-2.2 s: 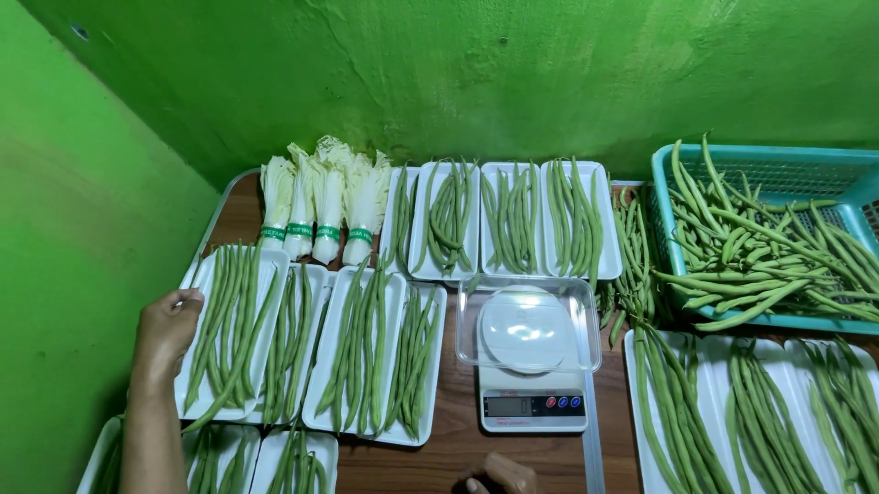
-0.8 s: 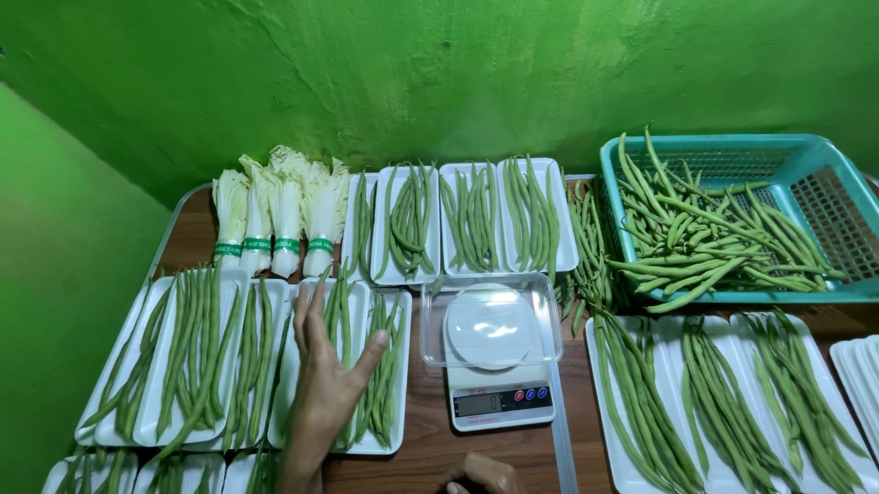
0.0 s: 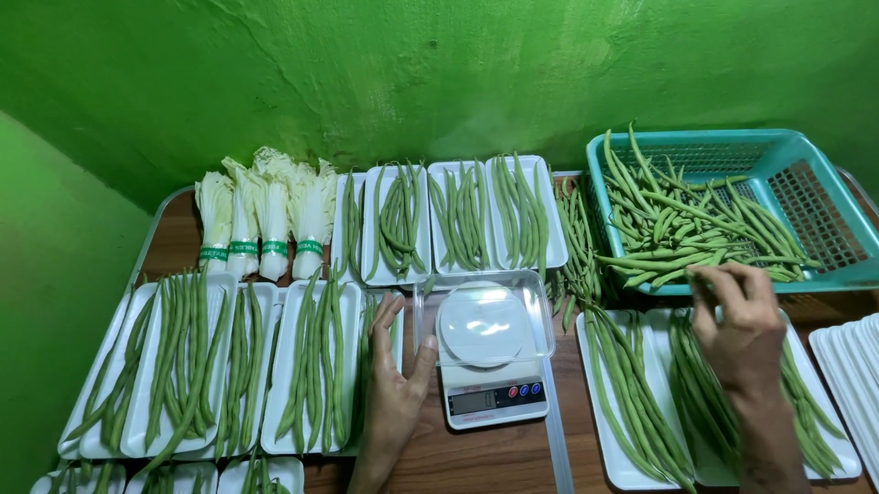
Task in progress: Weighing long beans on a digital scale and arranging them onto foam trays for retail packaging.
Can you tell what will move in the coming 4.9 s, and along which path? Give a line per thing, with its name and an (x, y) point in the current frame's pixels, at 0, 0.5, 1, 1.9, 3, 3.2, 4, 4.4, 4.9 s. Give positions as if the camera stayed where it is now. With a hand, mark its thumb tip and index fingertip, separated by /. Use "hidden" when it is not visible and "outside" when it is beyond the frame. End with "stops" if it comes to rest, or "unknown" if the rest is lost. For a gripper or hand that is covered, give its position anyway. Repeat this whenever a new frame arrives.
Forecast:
long green bean: (673, 268) (727, 281) (581, 320) (517, 307) (512, 299) stops
long green bean: hidden hidden hidden hidden hidden (631, 256) (508, 351) (546, 347) (520, 321)
left hand: (433, 338)/(405, 297) (503, 370)/(493, 344) (481, 325)/(491, 306) (522, 345)/(532, 348) (439, 315)/(447, 302) (441, 315)/(449, 302) (506, 340)/(517, 328) (520, 378)/(528, 374) (480, 345)/(491, 337)
right hand: (702, 291)/(706, 269) (783, 392)/(808, 388) (633, 290)/(644, 254) (531, 324)/(522, 295) (604, 272)/(607, 256) (665, 255)/(674, 240) (537, 337)/(526, 323) (633, 290)/(632, 288) (583, 329)/(578, 305)

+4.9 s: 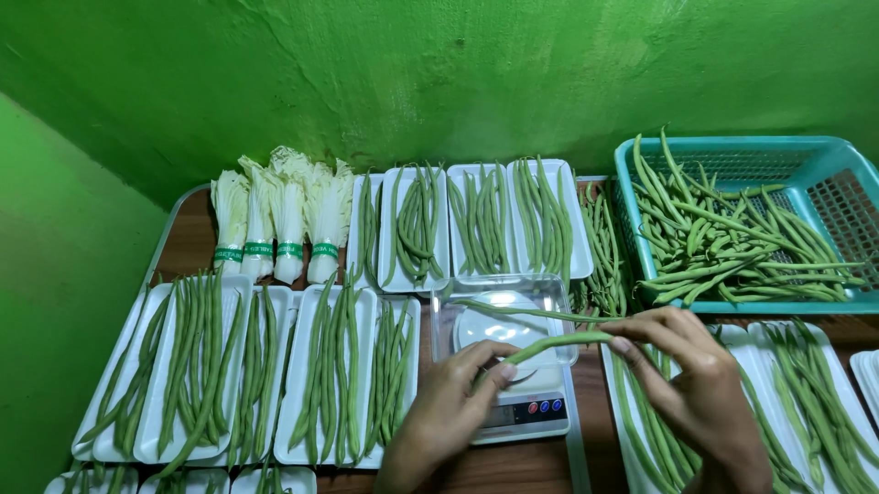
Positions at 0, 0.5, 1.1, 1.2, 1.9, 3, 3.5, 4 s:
long green bean: (552, 342) (529, 301) (536, 305) stops
long green bean: hidden hidden (701, 282) (700, 284) (770, 299) (533, 338) (544, 348) (544, 348)
left hand: (505, 362)/(515, 352) (452, 332)/(450, 307) (451, 339)/(442, 317) (450, 338)/(442, 316) (471, 329)/(465, 307) (438, 315)/(441, 299) (458, 329)/(444, 302) (447, 320)/(445, 290)
right hand: (616, 350)/(610, 323) (586, 308)/(592, 290) (672, 306)/(664, 276) (675, 304)/(668, 278) (793, 310)/(816, 300) (592, 354)/(592, 338) (641, 316)/(642, 284) (774, 286)/(779, 280)

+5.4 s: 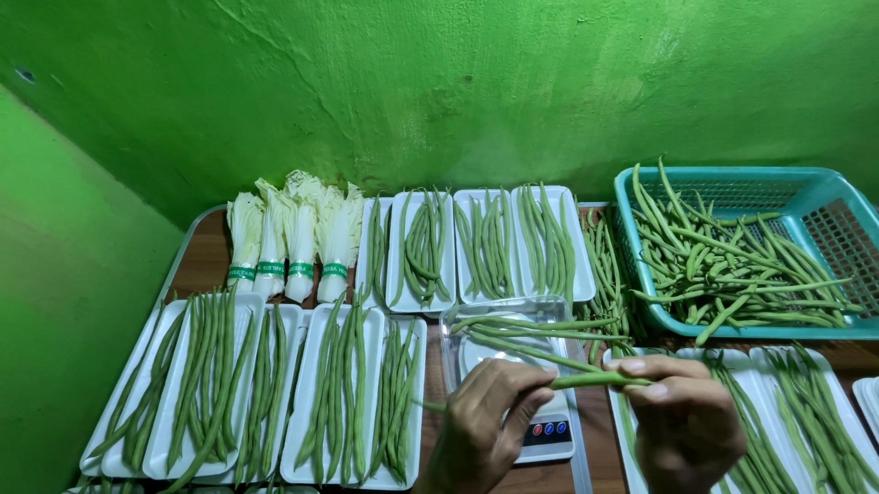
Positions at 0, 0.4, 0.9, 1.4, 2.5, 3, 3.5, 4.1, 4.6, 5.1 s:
long green bean: (563, 381) (585, 299) (537, 332) (539, 348) (549, 356) stops
long green bean: hidden hidden hidden hidden (803, 279) (598, 383) (505, 389) (536, 349) (534, 349) hidden
long green bean: hidden hidden hidden hidden hidden hidden hidden hidden (713, 260) (734, 284)
left hand: (551, 391)/(548, 374) (532, 365)/(550, 364) (540, 377)/(550, 363) (445, 368)/(437, 342) (448, 364)/(441, 344) (446, 364)/(439, 346) (494, 383)/(498, 377) (434, 367)/(435, 346) (435, 369)/(438, 348) (473, 386)/(506, 366)
right hand: (640, 400)/(659, 392) (668, 329)/(668, 293) (528, 367)/(534, 320) (571, 354)/(560, 332) outside (590, 322)/(577, 316) (513, 402)/(503, 396) (588, 370)/(585, 363) (680, 270)/(689, 253) (869, 264)/(860, 248)

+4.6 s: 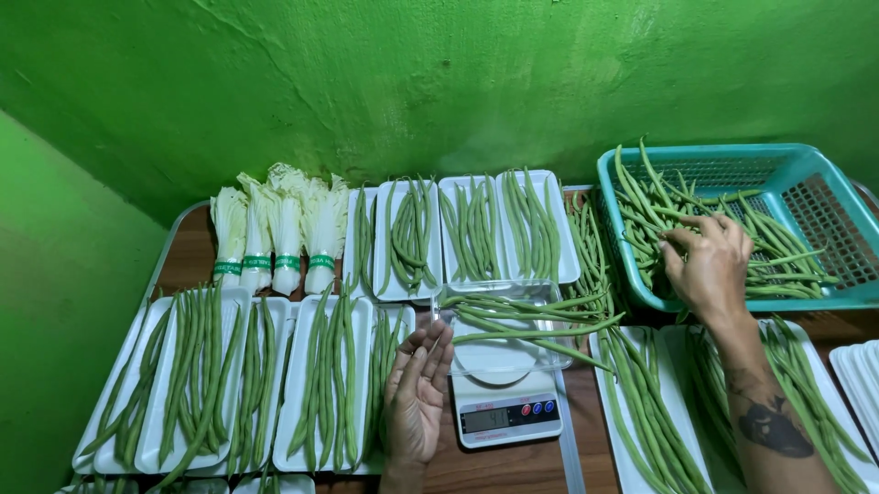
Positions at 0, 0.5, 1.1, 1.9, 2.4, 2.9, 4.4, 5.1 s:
long green bean: (694, 236) (709, 257) (552, 352) (527, 314) hidden hidden hidden hidden
long green bean: hidden hidden hidden hidden (699, 281) hidden (529, 320) hidden
left hand: (421, 353)/(425, 332) (458, 367)/(491, 346) (515, 405)/(527, 371) (439, 359)/(431, 333) (427, 352)/(423, 333) (422, 355)/(419, 336) (416, 358)/(417, 335) (419, 358)/(425, 340)
right hand: (661, 247)/(670, 231) (836, 231)/(828, 216) (608, 328)/(598, 309) (581, 326)/(581, 305) (699, 300)/(705, 281) unknown

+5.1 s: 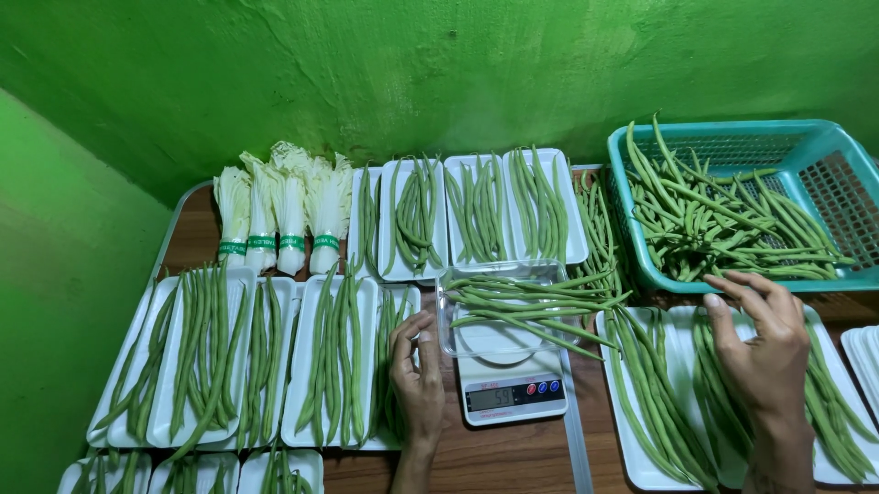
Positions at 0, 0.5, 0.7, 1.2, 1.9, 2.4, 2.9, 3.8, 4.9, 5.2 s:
long green bean: hidden hidden hidden (724, 241) (561, 339) (537, 320) (532, 316) (532, 316) hidden hidden
long green bean: hidden hidden hidden hidden hidden hidden hidden hidden (520, 265) (572, 256)
left hand: (425, 337)/(430, 320) (428, 338)/(435, 322) (428, 339)/(436, 323) (430, 339)/(439, 324) (498, 372)/(493, 334) (457, 341)/(457, 320) (430, 333)/(427, 309) (431, 334)/(432, 312) stops
right hand: (710, 305)/(714, 278) (738, 287)/(742, 260) (709, 249)/(712, 223) (705, 231)/(717, 228) (627, 364)/(637, 355) (606, 311)/(619, 292) (661, 305)/(673, 279) (668, 317)/(678, 292) (562, 285)/(563, 267) (621, 285)/(630, 269)

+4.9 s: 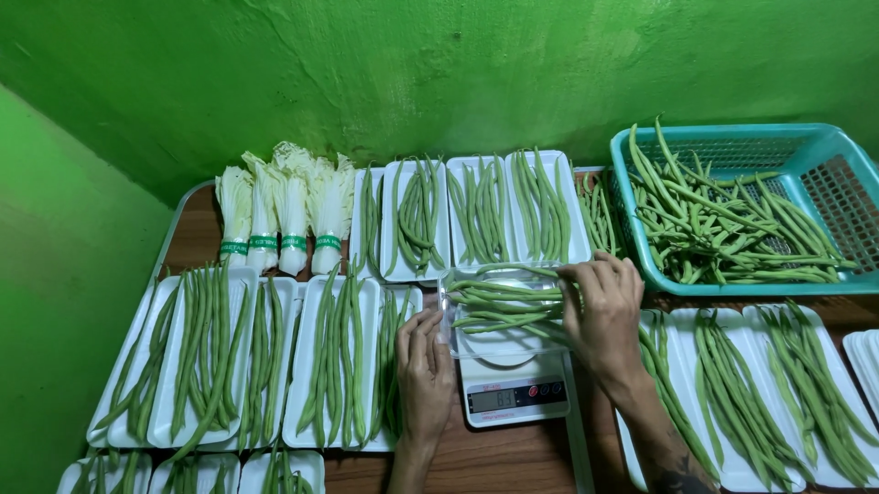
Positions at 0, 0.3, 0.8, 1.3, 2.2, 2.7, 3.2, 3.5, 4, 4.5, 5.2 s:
empty white foam tray: hidden hidden hidden hidden hidden hidden outside (541, 305) (415, 309) (418, 314) (445, 313)
long green bean: (522, 268) (575, 259) (567, 271) hidden hidden hidden hidden hidden hidden hidden hidden
bunch of long green beans: hidden hidden hidden (532, 314) (532, 314) (532, 314) (532, 314) (531, 317) (530, 321) (544, 308) (669, 243)
left hand: (439, 338)/(440, 317) (438, 339)/(438, 317) (438, 341)/(439, 317) (433, 339)/(423, 313) (433, 336)/(425, 312) (435, 336)/(430, 311) (439, 346)/(432, 315) (481, 378)/(466, 322) (375, 348)/(363, 327) (373, 355)/(370, 330) (418, 350)/(396, 322)
right hand: (563, 288)/(565, 271) (623, 290)/(633, 273) (614, 298)/(620, 284) (573, 319)/(578, 285) unknown

